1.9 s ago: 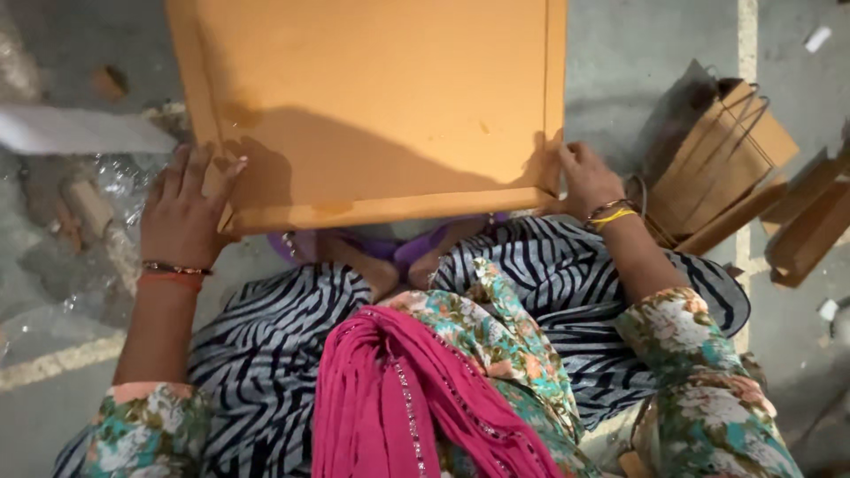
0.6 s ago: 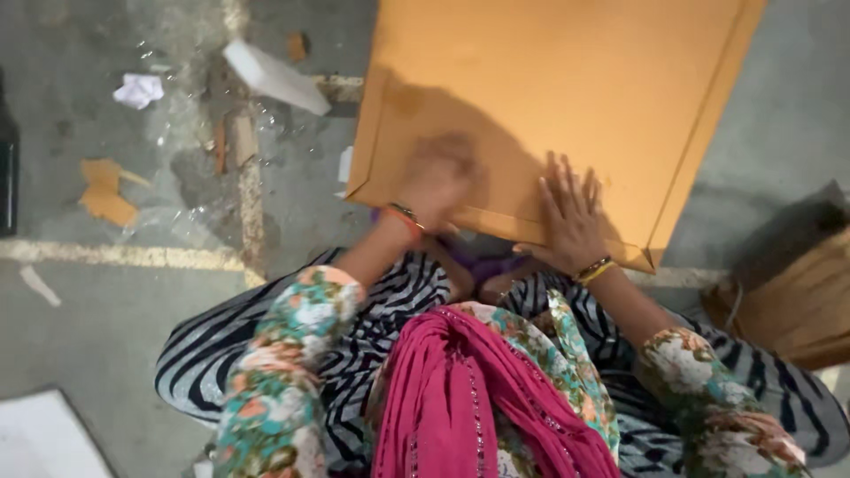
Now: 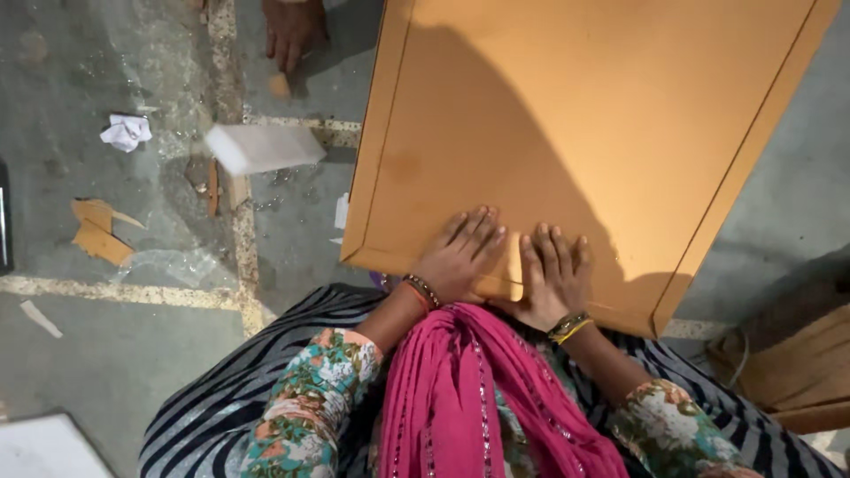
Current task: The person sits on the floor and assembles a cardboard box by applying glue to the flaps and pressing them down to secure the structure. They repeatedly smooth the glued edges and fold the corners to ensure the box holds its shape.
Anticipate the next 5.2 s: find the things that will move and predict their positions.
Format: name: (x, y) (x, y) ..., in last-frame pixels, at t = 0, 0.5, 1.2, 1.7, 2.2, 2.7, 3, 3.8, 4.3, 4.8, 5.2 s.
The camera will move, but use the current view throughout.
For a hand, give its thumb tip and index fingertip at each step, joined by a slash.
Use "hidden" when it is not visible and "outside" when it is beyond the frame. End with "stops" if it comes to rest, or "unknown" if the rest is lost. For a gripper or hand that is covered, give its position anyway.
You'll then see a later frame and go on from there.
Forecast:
large orange-brown cardboard box: (568, 146) (537, 161) (562, 150) (548, 152) (521, 181) (487, 169) (497, 169) (512, 175) stops
left hand: (492, 293)/(502, 225) (486, 247)/(491, 216) (514, 284)/(518, 251) (512, 253)/(522, 226) (453, 244)/(459, 199) (331, 188)/(322, 174) (350, 204)/(344, 196) (357, 202)/(347, 199) stops
right hand: (491, 297)/(529, 236) (505, 254)/(523, 205) (522, 236)/(492, 203) (450, 274)/(449, 235) (571, 256)/(571, 214) (694, 248)/(702, 235) (646, 276)/(649, 283) (646, 268)/(661, 269) (657, 284)/(640, 269) (647, 269)/(653, 269) (646, 264)/(648, 261)

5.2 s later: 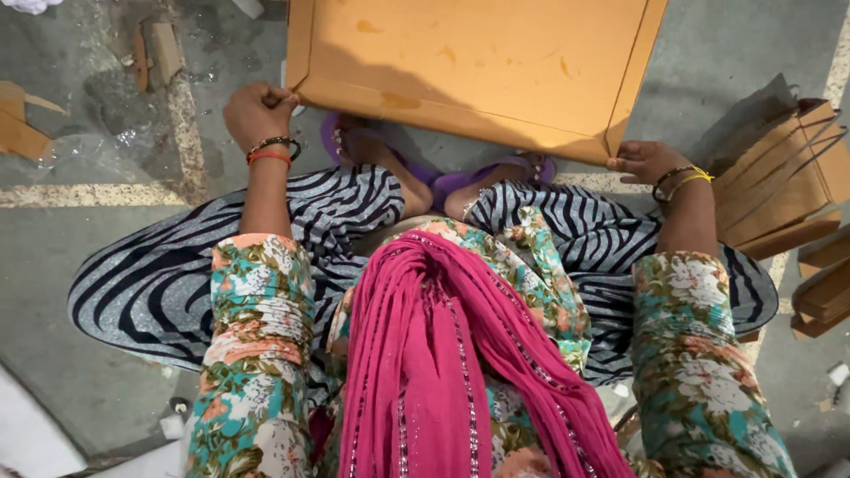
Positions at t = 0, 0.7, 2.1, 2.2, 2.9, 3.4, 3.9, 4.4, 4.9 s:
large orange-brown cardboard box: (471, 66) (468, 68) outside outside outside outside outside outside (490, 12)
left hand: (295, 101)/(286, 98) (294, 100)/(286, 97) (484, 162)/(501, 83) (479, 136)/(501, 80) (394, 153)/(431, 93) (390, 97)/(373, 28) (392, 125)/(398, 53) (428, 109)/(441, 67) (425, 99)/(445, 60)
right hand: (610, 163)/(613, 160) (611, 166)/(608, 158) (517, 108)/(536, 68) (522, 106)/(538, 65) (549, 175)/(542, 129) (543, 179)/(536, 141) (523, 159)/(526, 109) (455, 134)/(450, 80) (469, 123)/(459, 75)

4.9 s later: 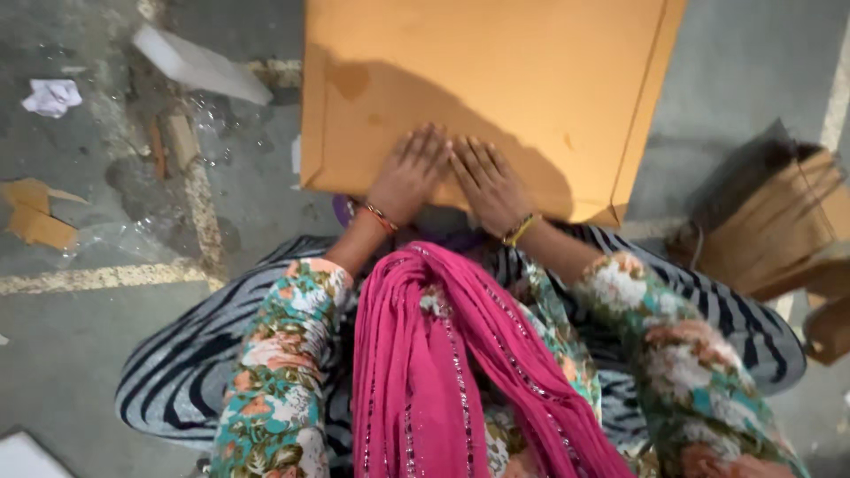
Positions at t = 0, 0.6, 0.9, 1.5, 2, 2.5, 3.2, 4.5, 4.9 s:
large orange-brown cardboard box: (481, 101) (480, 92) (483, 84) (492, 47) (494, 43) (501, 33) (490, 48) (493, 74) (495, 75)
left hand: (431, 178)/(446, 145) (379, 182)/(407, 164) (373, 178)/(407, 149) (428, 175)/(444, 146) (465, 173)/(468, 145) (459, 177)/(456, 138) (315, 123)/(332, 143) (460, 187)/(467, 160) (436, 189)/(453, 161)
right hand: (473, 196)/(459, 156) (568, 218)/(551, 189) (574, 195)/(553, 175) (523, 190)/(512, 156) (490, 183)/(479, 146) (513, 172)/(503, 137) (641, 123)/(624, 152) (496, 198)/(471, 175) (511, 211)/(490, 178)

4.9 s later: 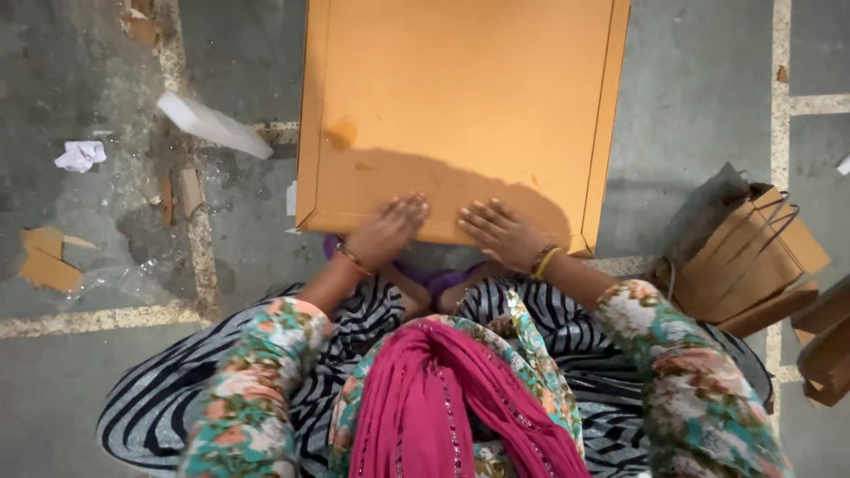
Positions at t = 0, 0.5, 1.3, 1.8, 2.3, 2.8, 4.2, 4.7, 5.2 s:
large orange-brown cardboard box: (460, 119) (454, 97) (460, 103) (452, 119) (460, 132) (460, 133) (434, 129) (439, 129) (448, 114)
left hand: (408, 229)/(424, 202) (386, 258)/(390, 208) (393, 237)/(404, 204) (437, 217)/(439, 186) (442, 214)/(444, 185) (405, 200)/(421, 169) (333, 209)/(317, 213) (330, 209)/(324, 203) (334, 209)/(331, 209)
right hand: (484, 249)/(461, 217) (516, 266)/(504, 220) (506, 253)/(504, 210) (456, 236)/(448, 191) (460, 223)/(453, 190) (498, 229)/(485, 189) (553, 228)/(540, 231) (581, 220)/(568, 219) (576, 223)/(562, 223)

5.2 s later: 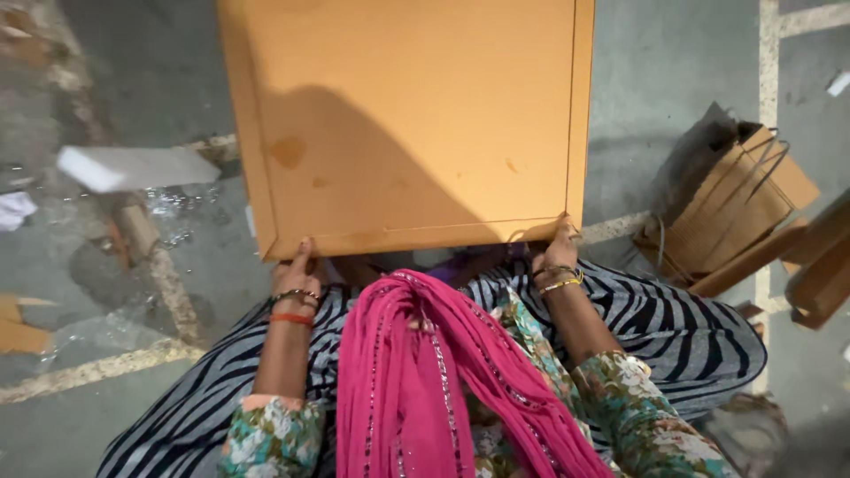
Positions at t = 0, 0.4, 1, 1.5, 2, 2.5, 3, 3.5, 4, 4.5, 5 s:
large orange-brown cardboard box: (414, 119) (419, 82) (414, 55) (417, 86) (413, 97) (418, 63) (428, 88) (432, 144) (427, 139) (432, 145) (412, 132)
left hand: (307, 242)/(304, 240) (373, 232)/(371, 235) (392, 226)/(390, 224) (394, 220)/(391, 222) (282, 222)/(294, 228) (306, 234)/(311, 238) (311, 224)/(318, 229) (409, 233)/(406, 230) (421, 236)/(404, 225) (403, 234)/(394, 222) (294, 250)/(295, 253)
right hand: (567, 219)/(552, 219) (522, 223)/(511, 223) (498, 217)/(486, 212) (494, 214)/(481, 211) (555, 212)/(545, 217) (577, 215)/(566, 221) (572, 209)/(549, 217) (491, 221)/(478, 216) (491, 221)/(477, 220) (495, 223)/(480, 215) (563, 215)/(540, 210)

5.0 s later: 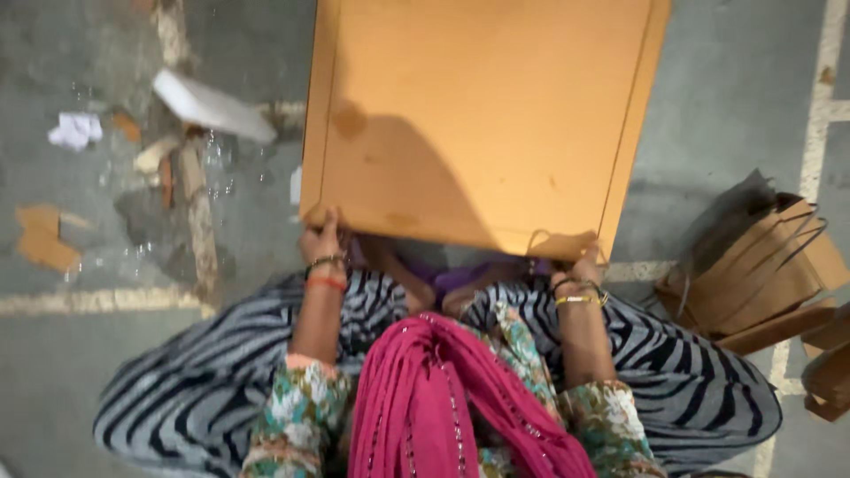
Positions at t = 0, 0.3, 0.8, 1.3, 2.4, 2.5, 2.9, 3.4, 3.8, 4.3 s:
large orange-brown cardboard box: (475, 122) (493, 78) (493, 84) (496, 83) (495, 89) (494, 92) (484, 102) (487, 83) (485, 80) (494, 80)
left hand: (334, 208)/(333, 212) (341, 206)/(337, 204) (347, 202)/(346, 200) (411, 202)/(402, 203) (422, 228)/(421, 225) (421, 225)/(423, 222) (346, 200)/(342, 200) (343, 210)/(339, 208) (345, 205)/(339, 203) (431, 217)/(425, 218)
right hand: (602, 239)/(578, 230) (607, 237)/(588, 235) (603, 236)/(572, 249) (563, 219)/(540, 224) (519, 235)/(501, 234) (524, 233)/(507, 229) (588, 236)/(572, 228) (585, 247)/(563, 247) (583, 243)/(563, 244) (532, 231)/(509, 237)

